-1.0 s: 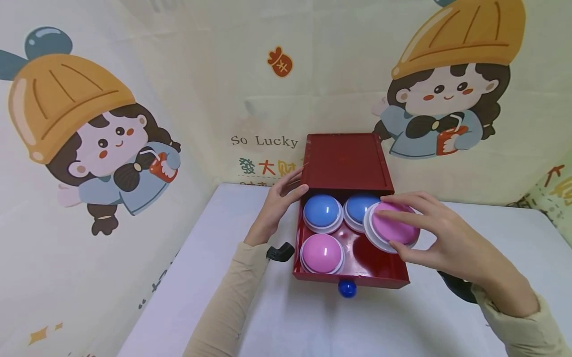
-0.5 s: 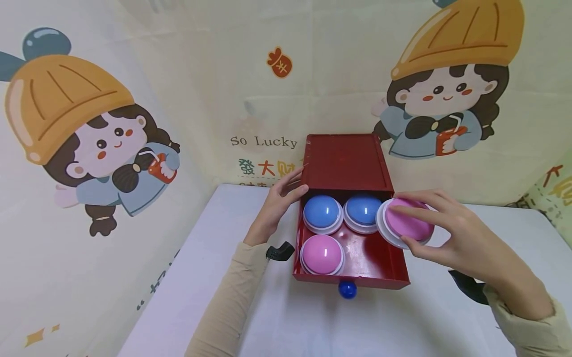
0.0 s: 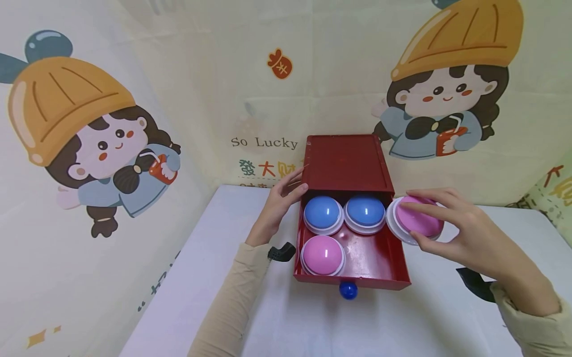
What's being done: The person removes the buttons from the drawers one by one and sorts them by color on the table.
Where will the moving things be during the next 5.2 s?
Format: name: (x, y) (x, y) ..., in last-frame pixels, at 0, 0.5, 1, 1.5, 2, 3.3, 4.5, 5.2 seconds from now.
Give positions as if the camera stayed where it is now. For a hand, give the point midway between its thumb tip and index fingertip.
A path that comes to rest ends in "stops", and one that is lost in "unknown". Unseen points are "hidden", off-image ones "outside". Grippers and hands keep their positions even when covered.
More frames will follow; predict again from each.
pink button with white base: (416, 219) (420, 215) (424, 210) (422, 214) (418, 216) (408, 224) (405, 231) (404, 231)
right hand: (412, 227) (418, 224) (423, 219) (421, 219) (415, 220) (402, 228) (399, 232) (399, 227)

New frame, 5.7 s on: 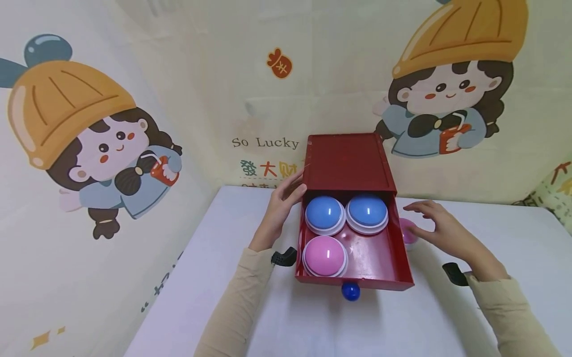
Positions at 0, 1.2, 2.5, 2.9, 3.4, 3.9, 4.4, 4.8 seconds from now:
right hand: (408, 222) (407, 210) (382, 212) (371, 212) (351, 222) (341, 227) (334, 232) (325, 240)

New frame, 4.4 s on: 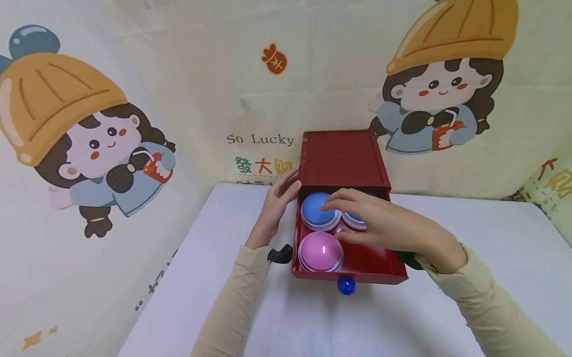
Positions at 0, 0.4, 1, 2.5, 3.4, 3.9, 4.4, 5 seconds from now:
pink button with white base: (320, 253) (320, 253) (320, 253) (320, 253) (321, 251) (321, 248) (324, 245) (329, 240)
right hand: (330, 228) (321, 236) (317, 248) (316, 261) (317, 259) (317, 255) (320, 252) (327, 248)

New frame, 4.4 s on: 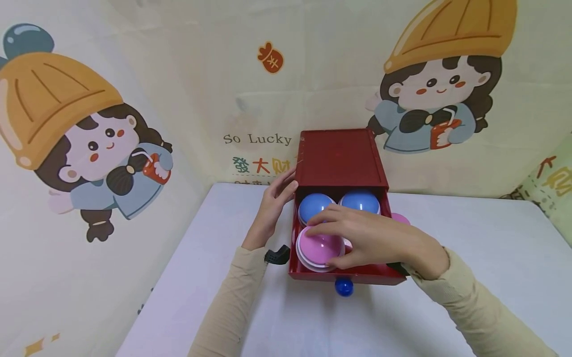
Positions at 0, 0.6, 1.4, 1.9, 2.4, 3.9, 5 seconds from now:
pink button with white base: (321, 246) (326, 241) (341, 233) (354, 227) (367, 223) (406, 214) (425, 217)
right hand: (316, 253) (324, 249) (343, 240) (357, 232) (372, 230) (415, 219) (434, 219)

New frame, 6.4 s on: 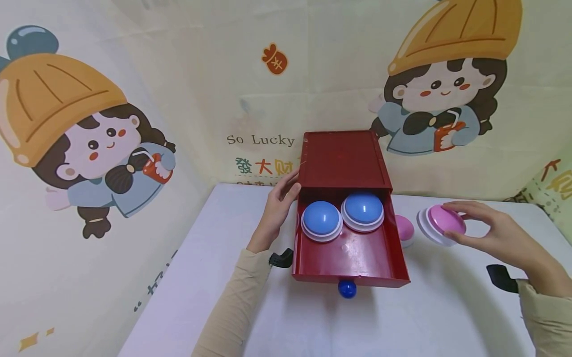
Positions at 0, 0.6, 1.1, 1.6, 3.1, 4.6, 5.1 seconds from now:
pink button with white base: (442, 224) (443, 227) (442, 228) (442, 231) (435, 233) stops
right hand: (448, 224) (450, 227) (449, 228) (447, 231) (438, 232) (436, 221) (430, 215)

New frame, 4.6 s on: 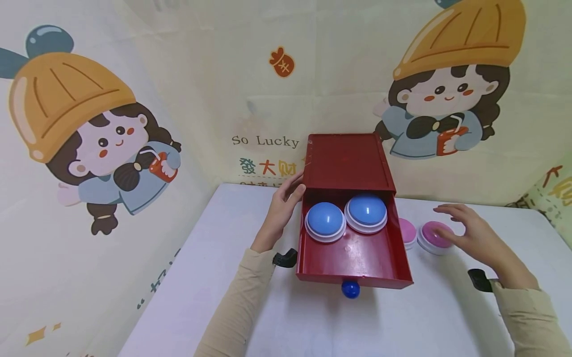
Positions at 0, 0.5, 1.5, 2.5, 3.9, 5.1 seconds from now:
right hand: (438, 224) (433, 218) (423, 206) (407, 197) (371, 207) (341, 216)

